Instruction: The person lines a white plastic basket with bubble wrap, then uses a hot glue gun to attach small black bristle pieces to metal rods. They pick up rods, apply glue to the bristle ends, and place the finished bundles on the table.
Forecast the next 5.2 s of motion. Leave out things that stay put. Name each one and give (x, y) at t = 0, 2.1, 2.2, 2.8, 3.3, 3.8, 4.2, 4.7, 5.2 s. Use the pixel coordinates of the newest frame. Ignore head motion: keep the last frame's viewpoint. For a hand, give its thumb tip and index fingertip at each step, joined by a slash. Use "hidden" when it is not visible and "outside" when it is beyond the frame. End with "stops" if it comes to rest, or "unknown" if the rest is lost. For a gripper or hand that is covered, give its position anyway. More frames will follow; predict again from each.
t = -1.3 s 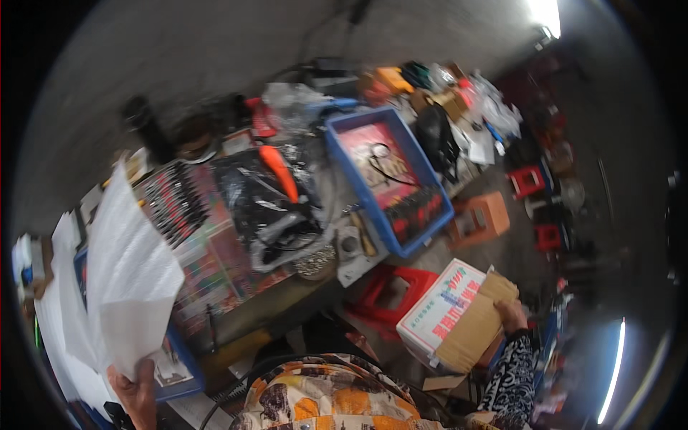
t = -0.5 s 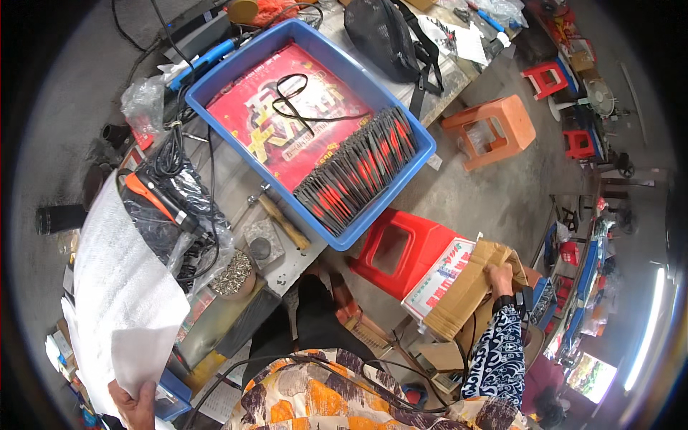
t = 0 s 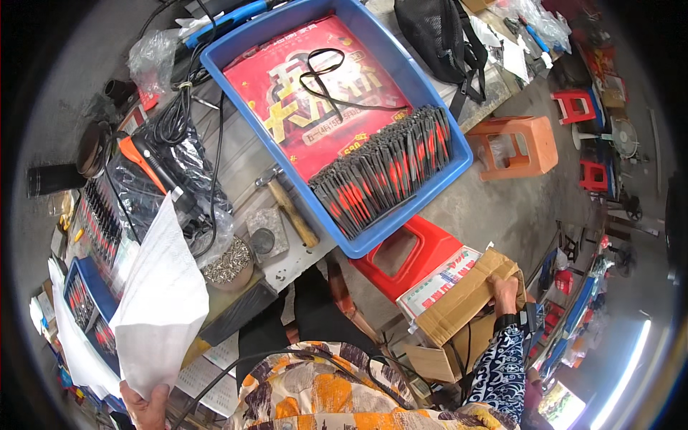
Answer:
white foam wrap sheet: (159, 301) (194, 314) (194, 311) (198, 346) (215, 396) (201, 385) (205, 369) (213, 349) (215, 344)
left hand: (156, 384)/(139, 366) (199, 371)/(192, 366) (200, 369)/(193, 363) (214, 378)/(201, 369) (227, 402)/(220, 401) (231, 395)/(228, 395) (236, 381)/(233, 383) (244, 364)/(243, 364) (251, 360)/(251, 360)
right hand: (491, 275)/(491, 277) (234, 305)/(232, 293) (232, 303)/(230, 291) (224, 316)/(224, 303) (228, 395)/(220, 387) (182, 377)/(178, 376) (174, 345)/(174, 344) (174, 322)/(176, 316) (167, 321)/(172, 308)

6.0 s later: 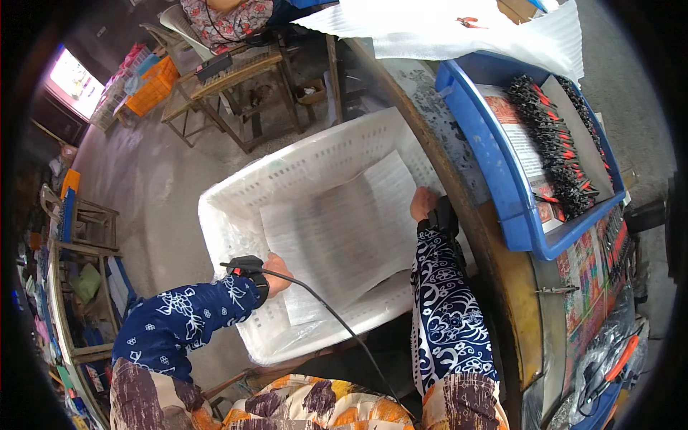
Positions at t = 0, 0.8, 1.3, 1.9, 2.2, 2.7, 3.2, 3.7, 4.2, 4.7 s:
white foam wrap sheet: (339, 239) (341, 232) (348, 234) (356, 244) (360, 245) (357, 245) (354, 239) (348, 228) stops
left hand: (286, 274)/(269, 256) (315, 277)/(309, 250) (347, 249)/(342, 215) (394, 212)/(385, 178) (398, 212)/(391, 179) (397, 217)/(394, 177) (382, 208)/(380, 181) (397, 241)/(399, 212) (398, 264)/(406, 236) (396, 268)/(405, 240)
right hand: (425, 187)/(432, 190) (394, 239)/(396, 214) (389, 234)/(395, 214) (398, 270)/(408, 247) (400, 283)/(411, 265) (397, 281)/(407, 272) (398, 280)/(406, 271) (393, 287)/(404, 272) (384, 296)/(399, 278) (385, 294)/(399, 278)

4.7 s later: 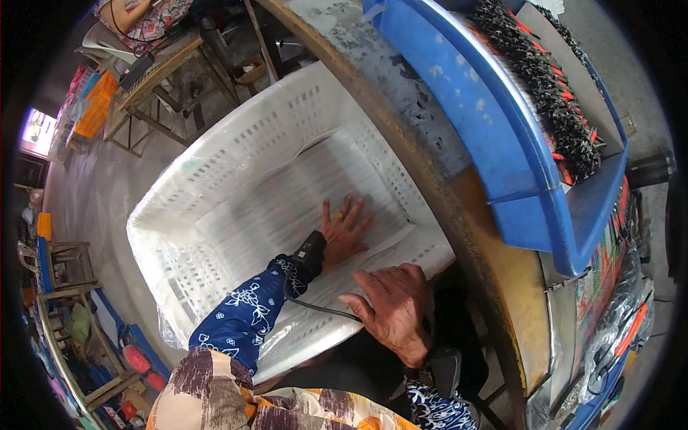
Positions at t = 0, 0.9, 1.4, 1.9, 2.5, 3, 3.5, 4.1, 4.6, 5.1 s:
white foam wrap sheet: (301, 215) (304, 221) (305, 222) (307, 220) (302, 225) (291, 231) stops
white plastic basket: (290, 217) (290, 217) (290, 217) (290, 217) (290, 217) (290, 217) (306, 210) (306, 214) (291, 208) (295, 201)
left hand: (365, 249)/(370, 216) (286, 241)/(259, 213) (264, 226)/(237, 205) (261, 222)/(232, 205) (269, 300)/(261, 256) (143, 246)/(123, 231) (230, 288)/(228, 268) (252, 284)/(251, 270) (256, 290)/(256, 278) (235, 318)/(237, 314)
right hand: (345, 299)/(359, 276) (346, 290)/(360, 275) (343, 293)/(359, 277) (344, 291)/(361, 278) (343, 289)/(362, 278) (361, 322)/(361, 287) (382, 303)/(365, 279) (377, 300)/(365, 288) (350, 306)/(341, 290) (357, 301)/(345, 285)

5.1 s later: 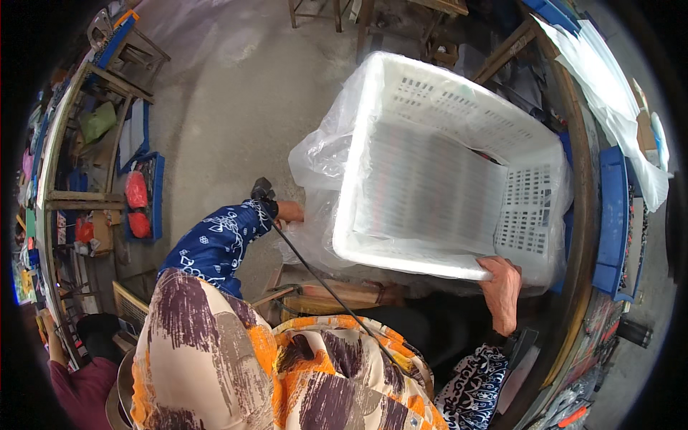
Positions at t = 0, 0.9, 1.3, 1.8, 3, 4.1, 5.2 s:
clear plastic bag: (306, 239) (306, 229) (293, 244) (267, 220) (259, 247) (226, 236) (260, 278)
left hand: (300, 222)/(301, 220) (302, 219)/(309, 213) (291, 248)/(293, 241) (245, 226)/(250, 219) (262, 241)/(257, 231) (291, 276)/(273, 268) (278, 268)/(279, 271)
right hand: (483, 275)/(483, 260) (480, 275)/(484, 259) (484, 277)/(486, 259) (479, 275)/(483, 257) (471, 283)/(482, 258) (323, 271)/(315, 240) (330, 288)/(320, 257)

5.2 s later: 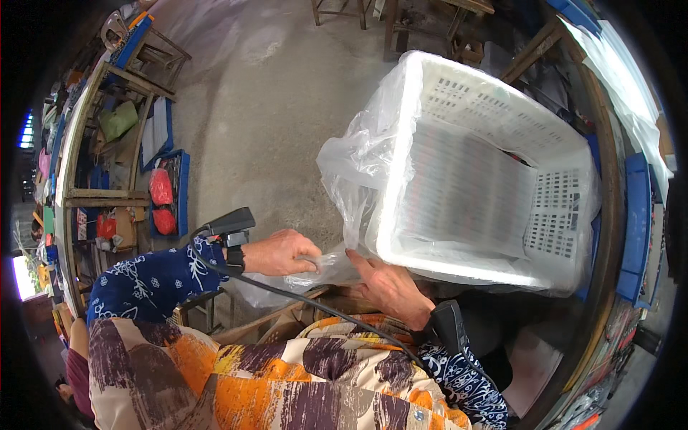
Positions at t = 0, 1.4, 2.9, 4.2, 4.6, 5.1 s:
left hand: (315, 268)/(315, 271) (375, 197)/(378, 199) (340, 242)/(338, 231) (363, 216)/(366, 188) (382, 171)/(386, 149) (300, 81)/(297, 80)
right hand: (365, 288)/(356, 258) (453, 280)/(457, 250) (446, 272)/(449, 265) (441, 274)/(444, 264) (464, 289)/(474, 258) (502, 319)/(512, 299)

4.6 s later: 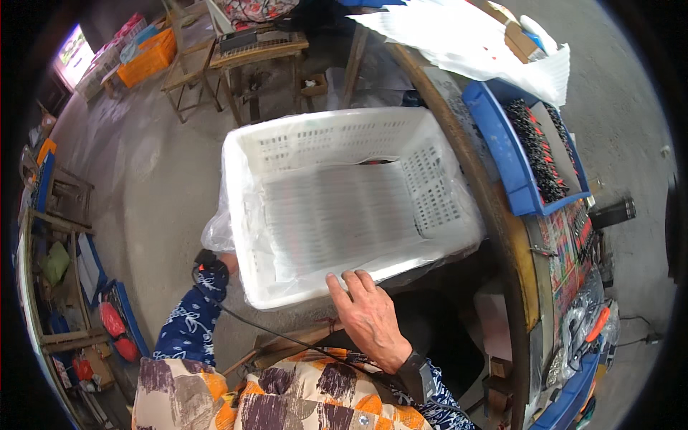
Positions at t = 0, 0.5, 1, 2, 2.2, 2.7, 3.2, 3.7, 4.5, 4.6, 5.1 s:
left hand: (261, 238)/(259, 217) (167, 195)/(165, 195) (357, 163)/(366, 158) (358, 182)/(362, 169) (357, 176)/(362, 165) (348, 173)/(350, 170) (358, 170)/(358, 169) (359, 166)/(358, 165) (375, 196)/(372, 169) (375, 196)/(372, 168) (382, 208)/(382, 180)
right hand: (347, 305)/(336, 276) (405, 310)/(402, 289) (425, 320)/(429, 302) (428, 321)/(431, 309) (426, 320)/(429, 309) (420, 320)/(422, 308) (420, 320)/(422, 307) (421, 320)/(424, 306) (415, 320)/(418, 306) stops

